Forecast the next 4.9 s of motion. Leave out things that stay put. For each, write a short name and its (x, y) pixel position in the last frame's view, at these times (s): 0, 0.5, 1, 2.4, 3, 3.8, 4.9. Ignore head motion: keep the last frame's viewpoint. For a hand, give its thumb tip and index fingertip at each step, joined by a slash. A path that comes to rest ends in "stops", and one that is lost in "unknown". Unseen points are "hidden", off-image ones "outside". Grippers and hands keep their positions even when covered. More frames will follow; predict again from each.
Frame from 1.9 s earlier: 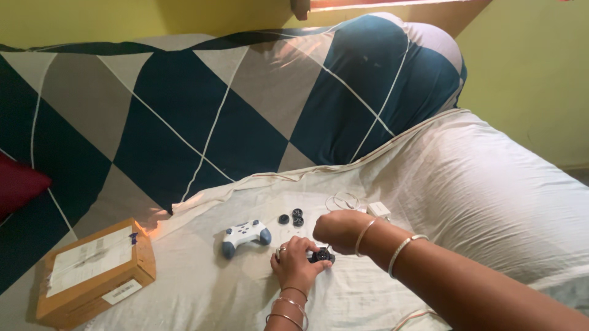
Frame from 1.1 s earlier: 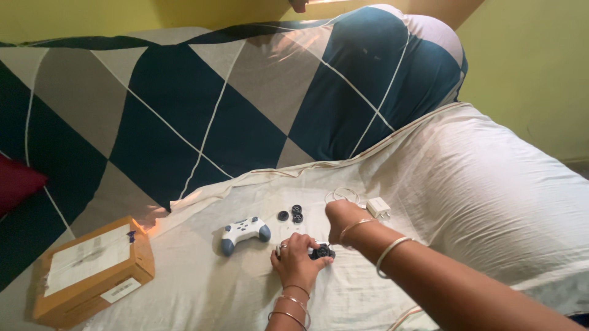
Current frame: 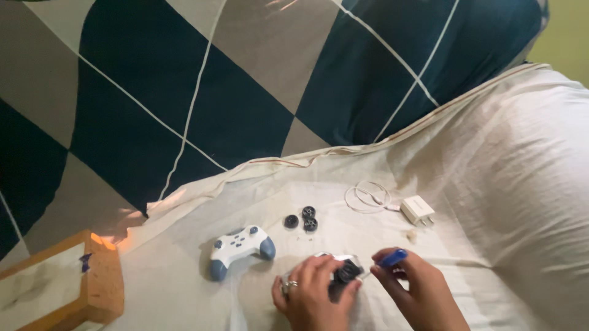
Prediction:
blue-handled screwdriver: (385, 263) (397, 262) (390, 264) (366, 258) (340, 255) (350, 253) (388, 236)
left hand: (358, 289)/(338, 261) (359, 287)/(336, 261) (359, 288)/(336, 262) (351, 274)/(345, 263) (356, 284)/(338, 260) (358, 282)/(338, 260) (351, 283)/(338, 256)
right hand: (376, 269)/(378, 256) (380, 269)/(384, 259) (372, 269)/(377, 261) (356, 268)/(354, 253) (344, 261)/(343, 249) (353, 254)/(353, 246) (405, 236)/(398, 234)

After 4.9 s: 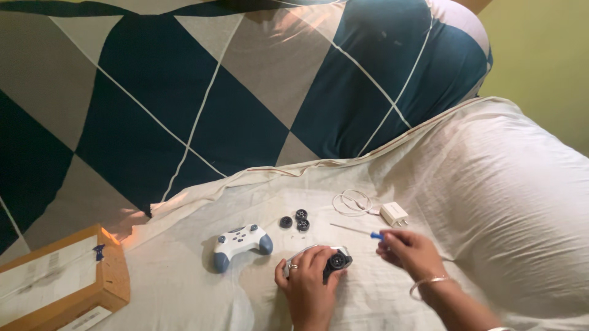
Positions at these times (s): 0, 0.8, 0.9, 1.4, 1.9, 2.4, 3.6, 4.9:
black and white toy car: (322, 262) (309, 253) (312, 256) (319, 267) (309, 264) (313, 269) (310, 262) (309, 267)
blue-handled screwdriver: (372, 234) hidden hidden hidden (340, 265) stops
small black toy wheel: (303, 225) (303, 225) (303, 225) (303, 225) (303, 225) (305, 228) (315, 223) (312, 246)
left hand: (343, 273)/(331, 250) (309, 252)/(294, 243) (310, 253)/(300, 243) (313, 260)/(296, 253) (316, 269)/(303, 241) (304, 267)/(308, 251) (295, 258)/(304, 247) (295, 258)/(302, 244)
right hand: (386, 235)/(380, 234) (327, 271)/(329, 254) (322, 270)/(331, 249) (320, 277)/(343, 264) (330, 239)/(327, 236) (311, 236)/(305, 227) (324, 232)/(317, 224) (324, 252)/(316, 244)

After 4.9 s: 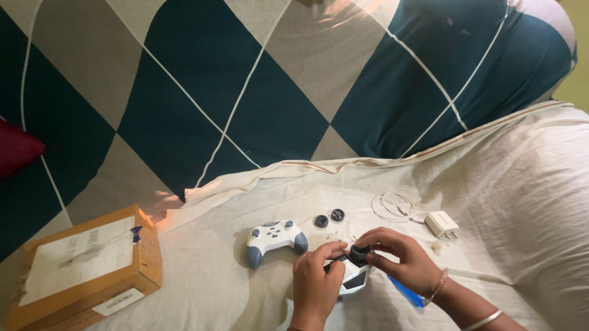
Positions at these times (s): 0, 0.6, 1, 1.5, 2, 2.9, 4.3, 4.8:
left hand: (336, 262)/(344, 247) (337, 264)/(348, 251) (339, 264)/(345, 249) (338, 263)/(344, 243) (336, 263)/(344, 242) (339, 265)/(348, 247) (374, 284)/(349, 265) (373, 278)/(351, 255)
right hand: (368, 258)/(359, 249) (366, 262)/(356, 249) (367, 258)/(357, 244) (369, 245)/(360, 244) (374, 263)/(359, 250) (365, 266)/(356, 256) (332, 238)/(330, 237) (350, 227)/(348, 222)

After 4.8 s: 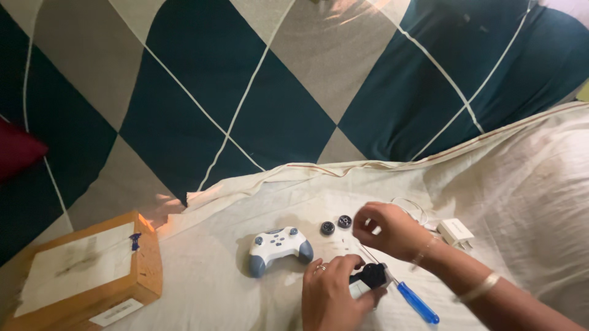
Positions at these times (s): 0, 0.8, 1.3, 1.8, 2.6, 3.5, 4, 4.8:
left hand: (382, 291)/(359, 266) (368, 282)/(360, 268) (366, 280)/(361, 268) stops
right hand: (358, 236)/(356, 231) (379, 282)/(381, 275) (382, 280)/(384, 279) (379, 265)/(377, 263) (377, 267)/(376, 262) (398, 262)/(393, 259) (385, 280)/(372, 265) (394, 283)/(373, 265)

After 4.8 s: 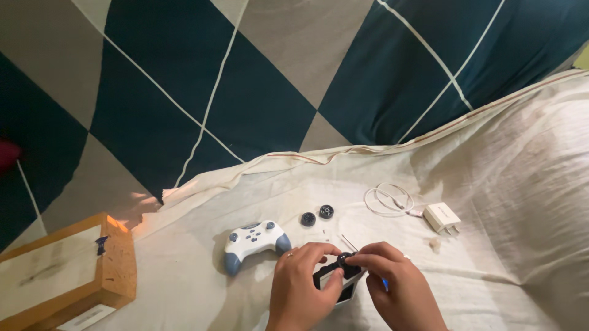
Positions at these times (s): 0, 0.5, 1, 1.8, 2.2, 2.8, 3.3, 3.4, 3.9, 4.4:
blue-handled screwdriver: (383, 282) (370, 267) (372, 264) (412, 223) (382, 235) (382, 235) (373, 237) (372, 237) (368, 238) (358, 231)
left hand: (341, 273)/(336, 254) (344, 273)/(336, 254) (344, 274)/(341, 265) (344, 273)/(339, 261) (345, 274)/(338, 257) (345, 274)/(338, 257) (350, 272)/(343, 252) (353, 272)/(349, 250) (354, 260)/(352, 254) (351, 253)/(347, 253)
right hand: (372, 278)/(350, 259) (383, 281)/(366, 273) (380, 274)/(367, 254) (411, 234)/(401, 225) (379, 245)/(374, 238) (377, 246)/(372, 239) (368, 253)/(369, 236) (368, 255)/(368, 237) (365, 257)/(361, 236) (364, 250)/(363, 218)

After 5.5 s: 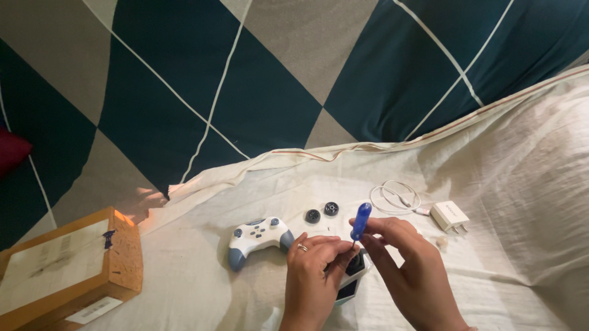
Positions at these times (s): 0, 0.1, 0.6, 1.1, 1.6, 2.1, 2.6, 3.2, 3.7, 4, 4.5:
blue-handled screwdriver: (359, 230) (357, 226) (359, 228) (361, 229) (361, 230) (360, 228) (358, 229) (362, 231) (366, 230) (371, 230) (370, 235)
left hand: (353, 251)/(349, 248) (352, 251)/(349, 249) (352, 252)/(354, 243) (356, 253)/(351, 249) (354, 254)/(350, 249) (355, 254)/(352, 248) (353, 254)/(349, 250) (355, 253)/(353, 249) (354, 258)/(356, 248) (345, 272)/(356, 244) (358, 276)/(356, 236)

